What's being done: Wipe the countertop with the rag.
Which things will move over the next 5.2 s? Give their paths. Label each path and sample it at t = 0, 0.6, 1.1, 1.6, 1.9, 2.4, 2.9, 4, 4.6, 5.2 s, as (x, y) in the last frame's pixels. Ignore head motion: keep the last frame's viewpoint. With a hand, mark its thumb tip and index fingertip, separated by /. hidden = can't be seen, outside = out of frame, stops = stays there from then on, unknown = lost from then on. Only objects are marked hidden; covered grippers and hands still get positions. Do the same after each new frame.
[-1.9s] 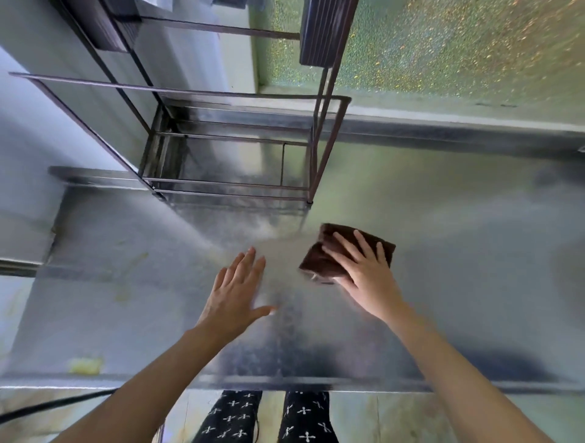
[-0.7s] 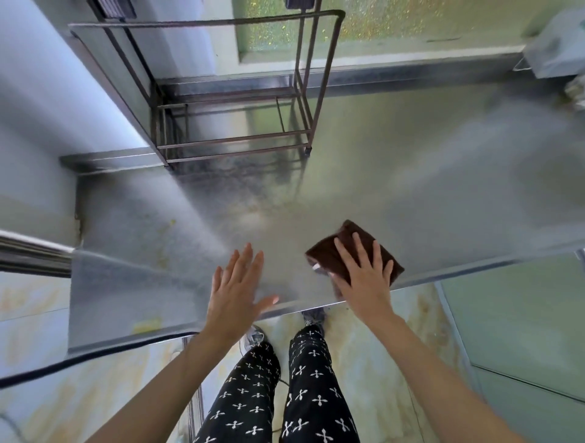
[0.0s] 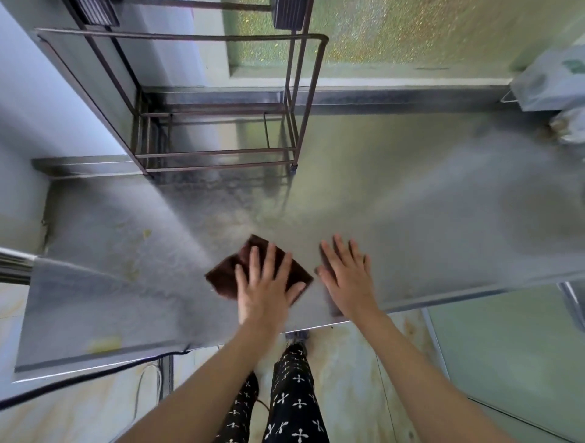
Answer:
dark brown rag: (258, 270) (156, 263) (151, 237) (172, 259) (218, 234) (176, 224) (152, 227) (158, 263) (122, 291) (135, 298)
left hand: (301, 281)/(287, 250) (194, 266)/(170, 249) (187, 240)/(174, 220) (207, 269)/(196, 246) (256, 250)/(243, 223) (221, 233)/(194, 200) (192, 236)/(167, 205) (39, 309)/(46, 285) (11, 338)/(33, 310) (7, 346)/(33, 310)
right hand: (321, 266)/(322, 240) (262, 259)/(266, 242) (234, 233)/(241, 216) (234, 233)/(246, 212) (296, 214)/(313, 198) (286, 236)/(298, 215) (286, 238)/(298, 223) (117, 300)/(116, 278) (86, 336)/(85, 315) (107, 339)/(104, 316)

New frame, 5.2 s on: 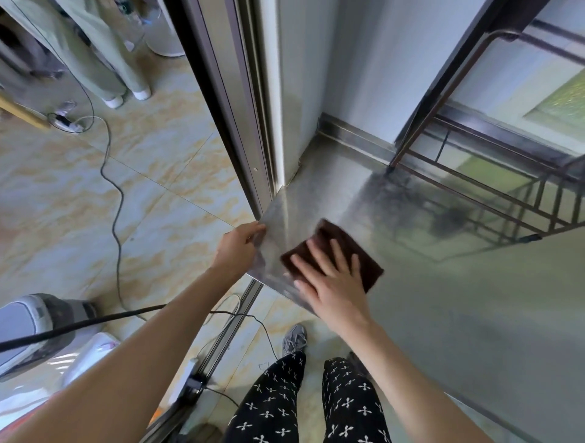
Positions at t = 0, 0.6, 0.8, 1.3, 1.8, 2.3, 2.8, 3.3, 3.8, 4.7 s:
dark brown rag: (331, 262) (427, 279) (388, 250) (388, 211) (409, 222) (453, 296) (528, 377) outside outside hidden
left hand: (245, 239)/(264, 223) (286, 244)/(275, 216) (315, 256)/(297, 206) (316, 255)/(297, 205) (320, 256)/(295, 207) (358, 277)/(354, 231) (418, 316)/(425, 280) outside/(579, 440) outside unknown
right hand: (299, 280)/(299, 259) (387, 266)/(399, 248) (345, 246)/(357, 226) (353, 195)/(385, 182) (380, 230)/(388, 209) (413, 282)/(429, 270) (492, 368)/(504, 357) outside outside unknown

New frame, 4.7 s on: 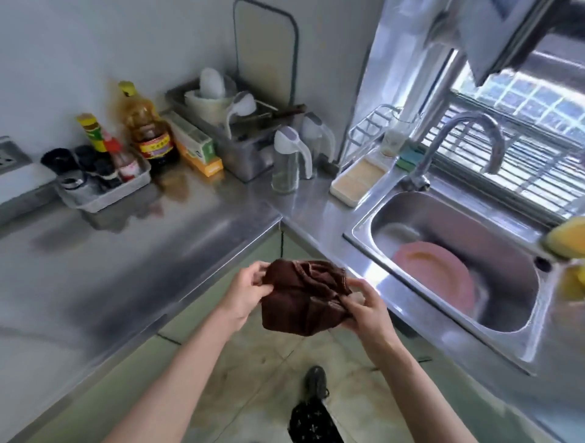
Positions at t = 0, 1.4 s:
dark brown rag: (304, 296) (329, 210)
left hand: (273, 291)/(280, 275) (318, 221)/(325, 213)
right hand: (340, 299)/(335, 286) (333, 229)/(333, 220)

